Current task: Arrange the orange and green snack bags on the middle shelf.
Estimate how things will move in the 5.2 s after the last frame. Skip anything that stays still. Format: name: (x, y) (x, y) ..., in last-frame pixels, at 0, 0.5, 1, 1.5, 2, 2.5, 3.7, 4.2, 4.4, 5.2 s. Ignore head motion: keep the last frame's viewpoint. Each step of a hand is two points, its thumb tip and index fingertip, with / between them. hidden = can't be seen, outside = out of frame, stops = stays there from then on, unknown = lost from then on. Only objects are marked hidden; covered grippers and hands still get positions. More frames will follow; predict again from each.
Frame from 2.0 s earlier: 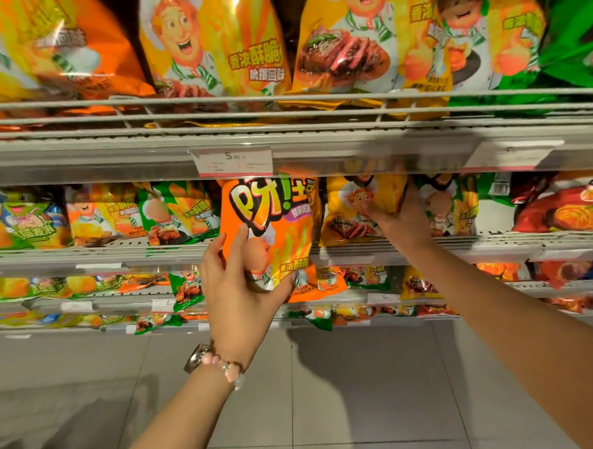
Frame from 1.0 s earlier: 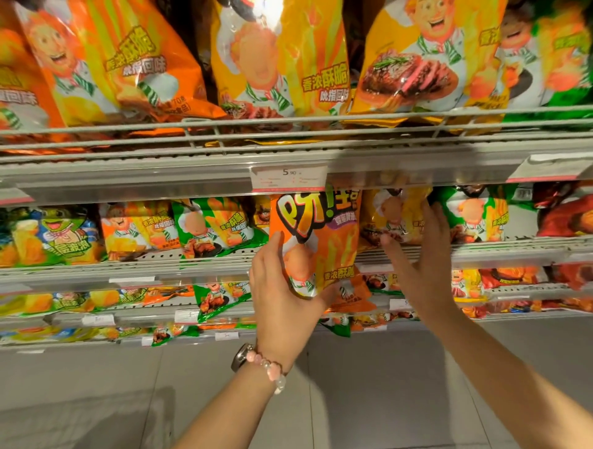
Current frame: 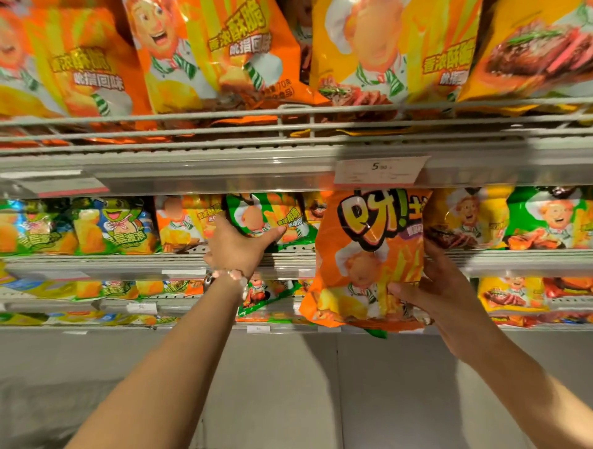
orange potato-stick bag: (369, 259) (368, 256) (333, 247) (269, 220) (267, 215) (283, 218) (297, 211) stops
green potato-stick bag: (267, 218) (267, 217) (200, 245) (109, 271) (153, 271) (225, 257) outside outside outside outside
left hand: (287, 222)/(235, 219) (283, 210)/(241, 208) (221, 265)/(187, 247) (140, 318)/(111, 299) (168, 324)/(145, 296) (244, 298)/(212, 276) (567, 272)/(501, 227) (467, 282)/(488, 207) (464, 275)/(487, 204) (480, 271)/(513, 208)
right hand: (401, 304)/(400, 234) (389, 286)/(390, 236) (340, 270)/(355, 227) (278, 218)/(297, 193) (275, 213)/(300, 190) (286, 221)/(301, 196) outside outside outside outside

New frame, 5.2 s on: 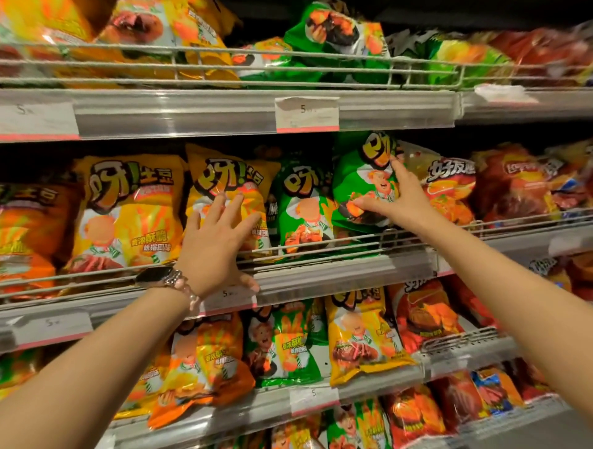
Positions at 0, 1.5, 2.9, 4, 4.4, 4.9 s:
orange potato-stick bag: (202, 366) (202, 357) (149, 375) (79, 407) (91, 398) (106, 401)
yellow potato-stick bag: (363, 335) (352, 328) (291, 352) (198, 360) (206, 353) (206, 353)
left hand: (264, 285)/(260, 205) (267, 404)/(250, 331) (178, 402)/(118, 354) (95, 448)/(20, 396) (102, 443)/(33, 390) (0, 424)/outside
right hand: (356, 200)/(390, 154) (340, 343)/(367, 299) (274, 373)/(306, 314) (156, 370)/(201, 322) (62, 435)/(129, 363) (95, 415)/(139, 361)

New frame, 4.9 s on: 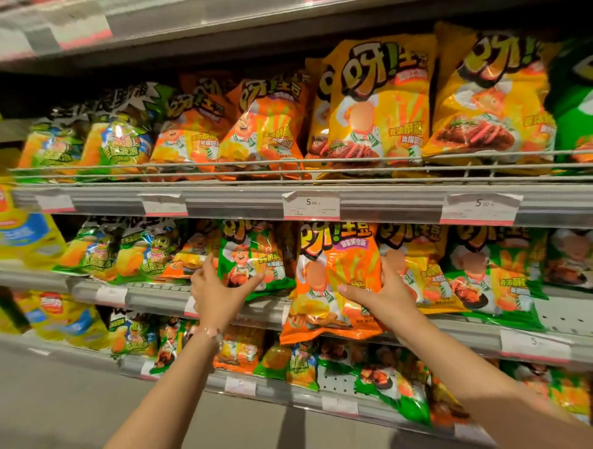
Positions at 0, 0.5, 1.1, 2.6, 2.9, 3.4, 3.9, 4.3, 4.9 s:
orange potato-stick bag: (335, 280) (344, 284) (302, 275) (257, 258) stops
green potato-stick bag: (252, 257) (253, 255) (201, 266) (323, 294) (393, 297) (554, 295) outside outside outside
left hand: (267, 273)/(213, 253) (272, 281)/(224, 249) (209, 306)/(166, 257) (341, 370)/(284, 294) (419, 379)/(357, 292) (482, 373)/(457, 266) (447, 338)/(447, 261) (446, 338)/(441, 263) (429, 334)/(433, 267)
right hand: (336, 287)/(358, 256) (346, 293)/(371, 264) (301, 280)/(336, 248) (314, 312)/(364, 267) (394, 310)/(439, 272) (571, 286)/outside outside outside (563, 288)/outside

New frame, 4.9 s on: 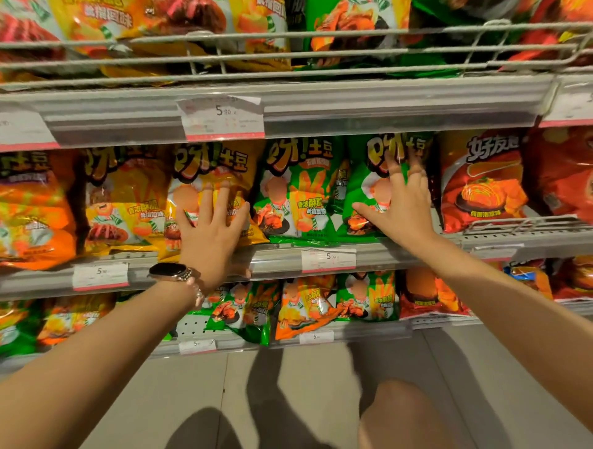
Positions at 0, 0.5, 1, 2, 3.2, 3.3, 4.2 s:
orange potato-stick bag: (308, 305) (308, 305) (308, 305) (289, 306) (183, 313) (167, 311) (117, 309)
green frog corn-snack bag: (119, 319) (119, 319) (119, 319) (119, 319) (98, 319) (78, 324) (43, 324)
left hand: (243, 266)/(242, 197) (244, 275)/(244, 216) (215, 352)/(216, 328) (234, 335)/(253, 301) (106, 330)/(82, 301) (86, 339)/(61, 309) (39, 341)/(9, 308)
right hand: (354, 202)/(387, 158) (355, 202)/(381, 174) (294, 314)/(299, 293) (292, 310)/(309, 283) (180, 317)/(202, 290) (163, 313)/(186, 289) (104, 303)/(141, 288)

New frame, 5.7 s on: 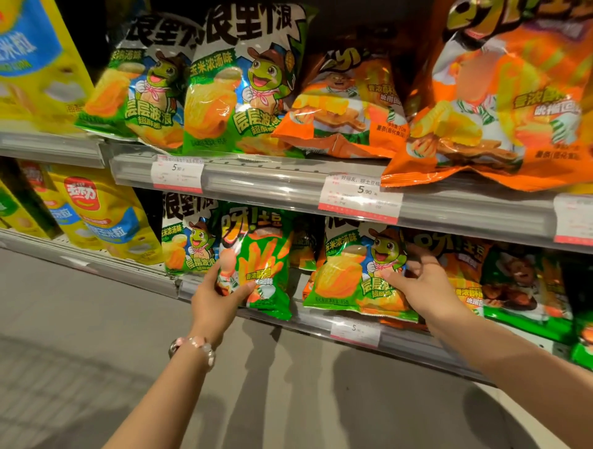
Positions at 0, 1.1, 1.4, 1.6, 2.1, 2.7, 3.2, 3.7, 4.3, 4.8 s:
green frog corn-snack bag: (361, 268) (298, 255) (268, 251) (249, 248) (249, 248) (249, 248) hidden hidden hidden hidden
green potato-stick bag: (257, 259) (229, 258) (269, 262) (318, 272) (454, 296) outside outside outside outside outside
left hand: (255, 283)/(230, 262) (231, 278)/(208, 258) (270, 292)/(243, 260) (315, 300)/(290, 273) (468, 321)/(419, 277) outside outside outside outside outside
right hand: (377, 269)/(400, 246) (279, 256)/(303, 253) (305, 233)/(304, 242) (313, 265)/(336, 261) (457, 282)/(471, 272) outside outside outside outside outside

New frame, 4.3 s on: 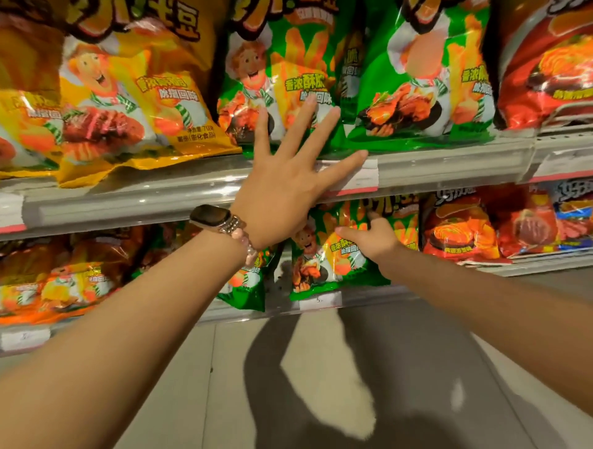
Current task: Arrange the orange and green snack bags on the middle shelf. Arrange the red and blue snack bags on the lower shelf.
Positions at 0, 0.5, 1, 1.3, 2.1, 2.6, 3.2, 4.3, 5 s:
green potato-stick bag: (332, 250) (304, 250) (312, 249) (324, 255) stops
red Lay's chip bag: (526, 222) (526, 222) (526, 222) (526, 222) (536, 221) (583, 213) outside outside (560, 233)
left hand: (291, 180)/(360, 140) (287, 181)/(357, 140) (290, 190)/(356, 137) (407, 197)/(440, 135) (424, 183)/(501, 128) (518, 237)/(552, 205) outside/(541, 216) outside/(575, 217) (551, 222)/(517, 215)
right hand: (333, 224)/(362, 217) (318, 232)/(328, 232) (332, 230)/(341, 220) (454, 217)/(450, 199) (513, 213)/(520, 207) (556, 204)/(583, 181) outside outside outside

